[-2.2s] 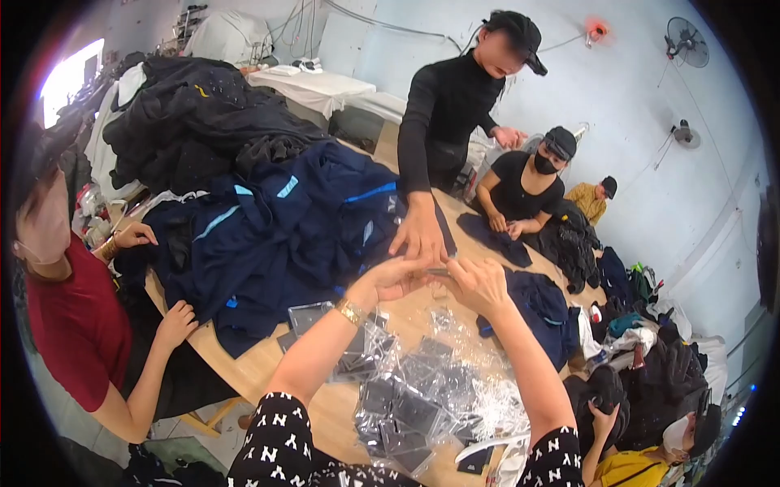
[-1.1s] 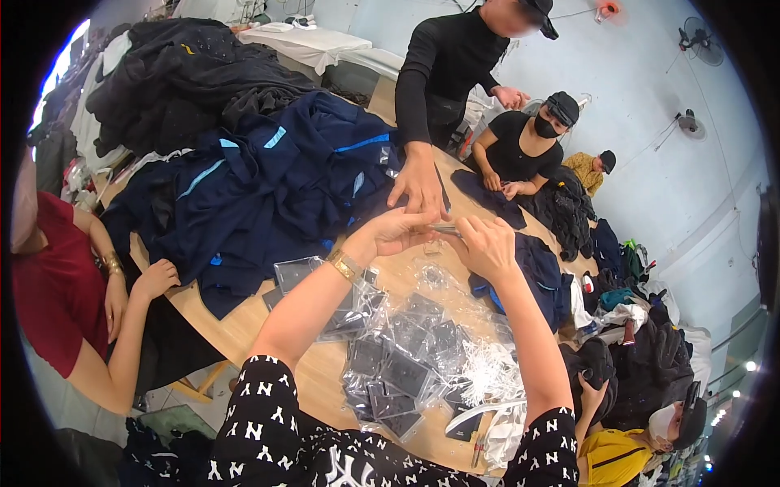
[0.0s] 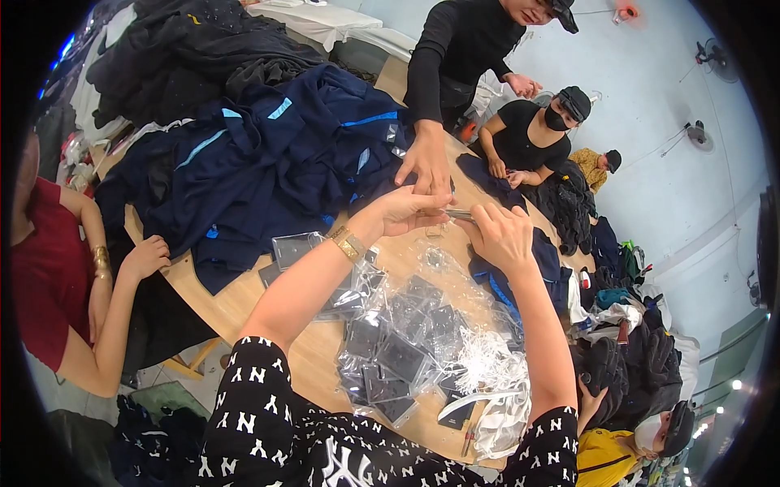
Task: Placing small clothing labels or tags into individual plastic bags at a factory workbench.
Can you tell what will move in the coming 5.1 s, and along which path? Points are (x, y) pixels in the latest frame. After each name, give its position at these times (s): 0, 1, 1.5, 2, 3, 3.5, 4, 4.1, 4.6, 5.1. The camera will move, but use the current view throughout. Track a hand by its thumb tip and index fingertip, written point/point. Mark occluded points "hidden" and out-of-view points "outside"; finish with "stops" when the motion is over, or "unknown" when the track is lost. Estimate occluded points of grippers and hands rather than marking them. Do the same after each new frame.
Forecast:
blue-handled thread snips: (461, 214) (456, 217) (457, 216) (478, 223) (454, 220) (396, 237) (249, 308) (246, 307) (335, 346) (335, 346)
left hand: (447, 197)/(452, 201) (453, 200)/(454, 202) (455, 202)/(455, 203) (437, 189)/(440, 207) (380, 183)/(383, 192) (343, 241)/(359, 244) (252, 312)/(236, 295) (253, 311)/(234, 289) (343, 337)/(340, 310) (424, 328)/(420, 305)
right hand: (461, 221)/(481, 222) (463, 221)/(481, 223) (463, 224)/(480, 221) (470, 231)/(488, 228) (416, 224)/(441, 219) (360, 243)/(376, 221) (275, 367)/(280, 337) (291, 379)/(296, 349) (405, 405)/(403, 395) (465, 414)/(468, 410)

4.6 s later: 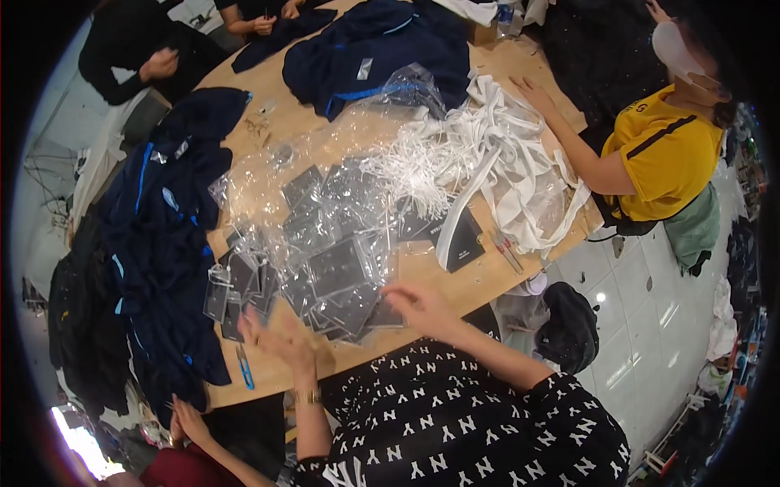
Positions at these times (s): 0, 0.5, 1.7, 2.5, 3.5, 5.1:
white tag string: hidden hidden hidden (353, 180) (296, 260) (304, 268)
left hand: (282, 316)/(251, 308) (342, 211)/(321, 199) (341, 296)/(334, 290) (328, 257)/(324, 244) (293, 280)/(295, 264) (309, 286)/(296, 271)
right hand: (389, 302)/(382, 293) (467, 238)/(467, 230) (376, 224)/(377, 221) (352, 163)/(350, 164) (304, 261)/(301, 251) (309, 266)/(310, 262)

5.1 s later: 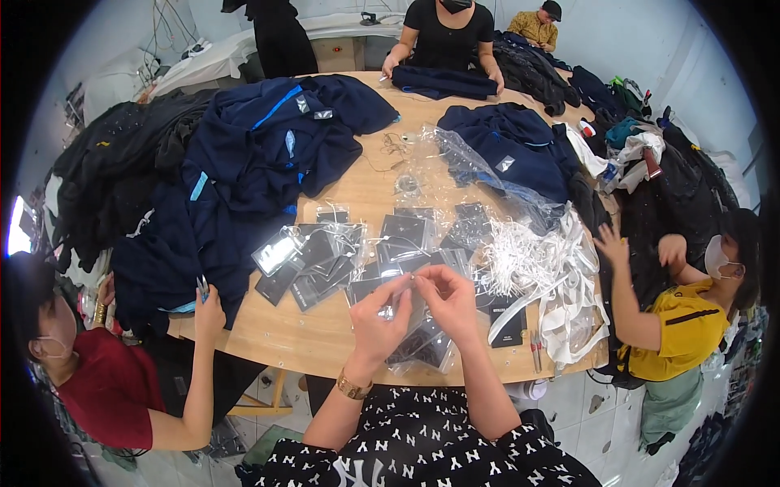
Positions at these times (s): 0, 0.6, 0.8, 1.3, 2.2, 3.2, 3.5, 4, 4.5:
white tag string: (412, 278) (410, 281) (407, 291) (398, 290) (410, 286) (416, 283) (432, 282) (429, 286) (431, 280)
left hand: (406, 293)/(405, 276) (393, 283)/(405, 279) (399, 293)/(405, 289) (388, 286)/(389, 286) (375, 283)/(378, 277) (407, 294)/(405, 280) (426, 292)/(419, 270) (430, 293)/(419, 275) (433, 290)/(424, 275)
right hand: (417, 279)/(417, 276) (417, 284)/(418, 277) (414, 293)/(414, 287) (410, 294)/(416, 281) (434, 292)/(426, 269) (429, 284)/(422, 281) (440, 280)/(434, 277) (437, 281)/(432, 282) (442, 277)/(436, 280)

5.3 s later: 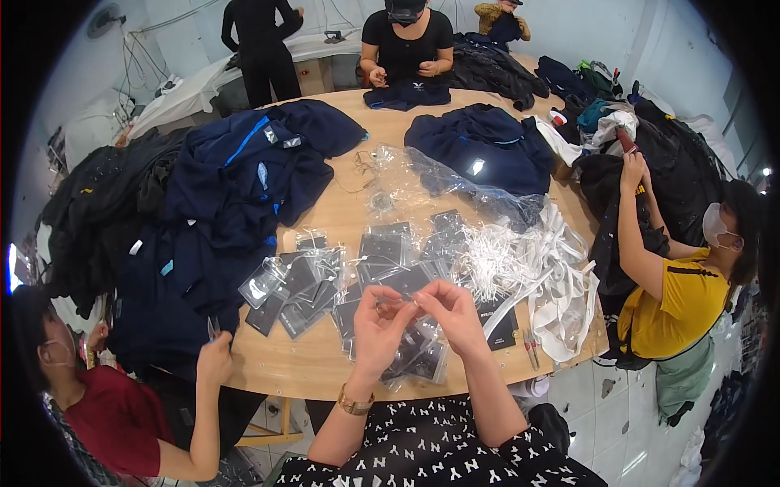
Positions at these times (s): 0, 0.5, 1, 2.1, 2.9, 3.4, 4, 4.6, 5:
white tag string: (414, 302) (415, 293) (419, 291) (448, 285) (476, 285) (461, 285) (460, 285) (454, 287) (449, 286)
left hand: (413, 308)/(401, 297) (412, 303)/(406, 291) (405, 301)/(404, 298) (436, 292)/(436, 293) (458, 285)/(459, 288) (452, 287)/(453, 288) (455, 292)/(453, 292) (451, 294)/(450, 293) (445, 292)/(444, 291)
right hand: (419, 295)/(417, 302) (421, 286)/(417, 291) (433, 279)/(425, 281) (461, 281)/(452, 282) (487, 280)/(480, 279) (472, 282)/(464, 280) (465, 283)/(459, 282) (459, 285)/(453, 285) (452, 284)/(446, 285)

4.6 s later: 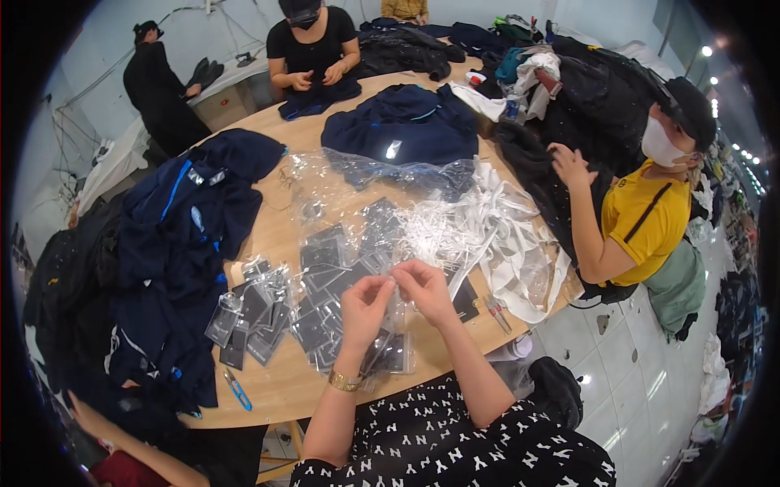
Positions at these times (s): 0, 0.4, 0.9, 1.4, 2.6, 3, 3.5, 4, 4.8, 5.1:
large clear plastic bag: (378, 185) (378, 185) (378, 185) (378, 185) (378, 185) (378, 185) (378, 185) (378, 185) (378, 185) (393, 237)
white tag string: (392, 276) (385, 277) (383, 276) (382, 277) (371, 292) (365, 313) (365, 295) (365, 300) (392, 288) (402, 291)
left hand: (390, 284)/(391, 283) (383, 283)/(382, 283) (377, 282)/(379, 278) (377, 281)/(379, 281) (379, 300)/(369, 278) (338, 332)/(312, 344) (289, 308)/(252, 294) (288, 304)/(251, 294) (299, 315)/(316, 342) (285, 325)/(301, 345)
right hand: (396, 273)/(391, 274) (387, 274)/(382, 277) (392, 275)/(381, 269) (389, 279)/(382, 273) (381, 287)/(371, 282) (394, 302)/(386, 298) (386, 295)/(379, 286) (381, 303)/(378, 293) (406, 270)/(414, 292) (423, 269)/(427, 286)

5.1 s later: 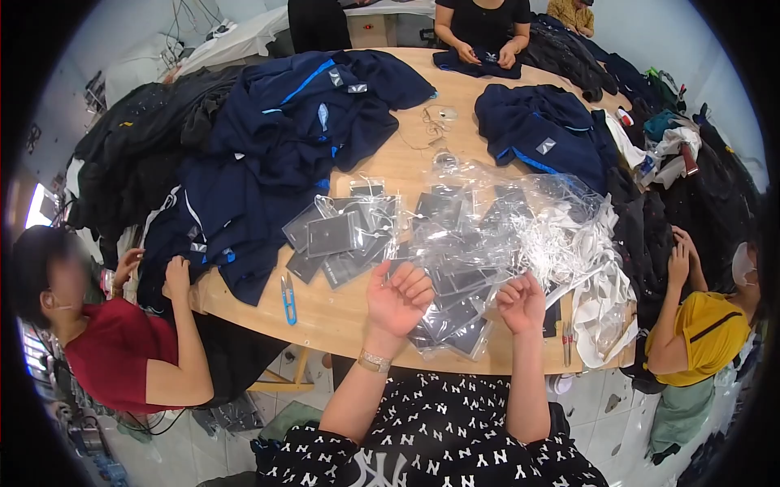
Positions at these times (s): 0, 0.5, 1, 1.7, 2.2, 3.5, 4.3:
large clear plastic bag: (512, 225) (537, 236) (513, 152) (461, 201) stops
white tag string: (502, 280) hidden hidden hidden hidden (560, 248) (462, 269)
left hand: (387, 259)/(394, 286) (383, 277)/(388, 280) (385, 282)/(384, 277) (389, 279)/(390, 274) (412, 295)/(406, 278) (477, 284)/(465, 256) (442, 289)/(445, 272)
right hand: (531, 269)/(528, 287) (508, 269)/(502, 267) (533, 180)/(512, 161) (582, 203)/(576, 174) (555, 262)/(551, 249) (570, 255)/(564, 248) (471, 281)/(470, 279)

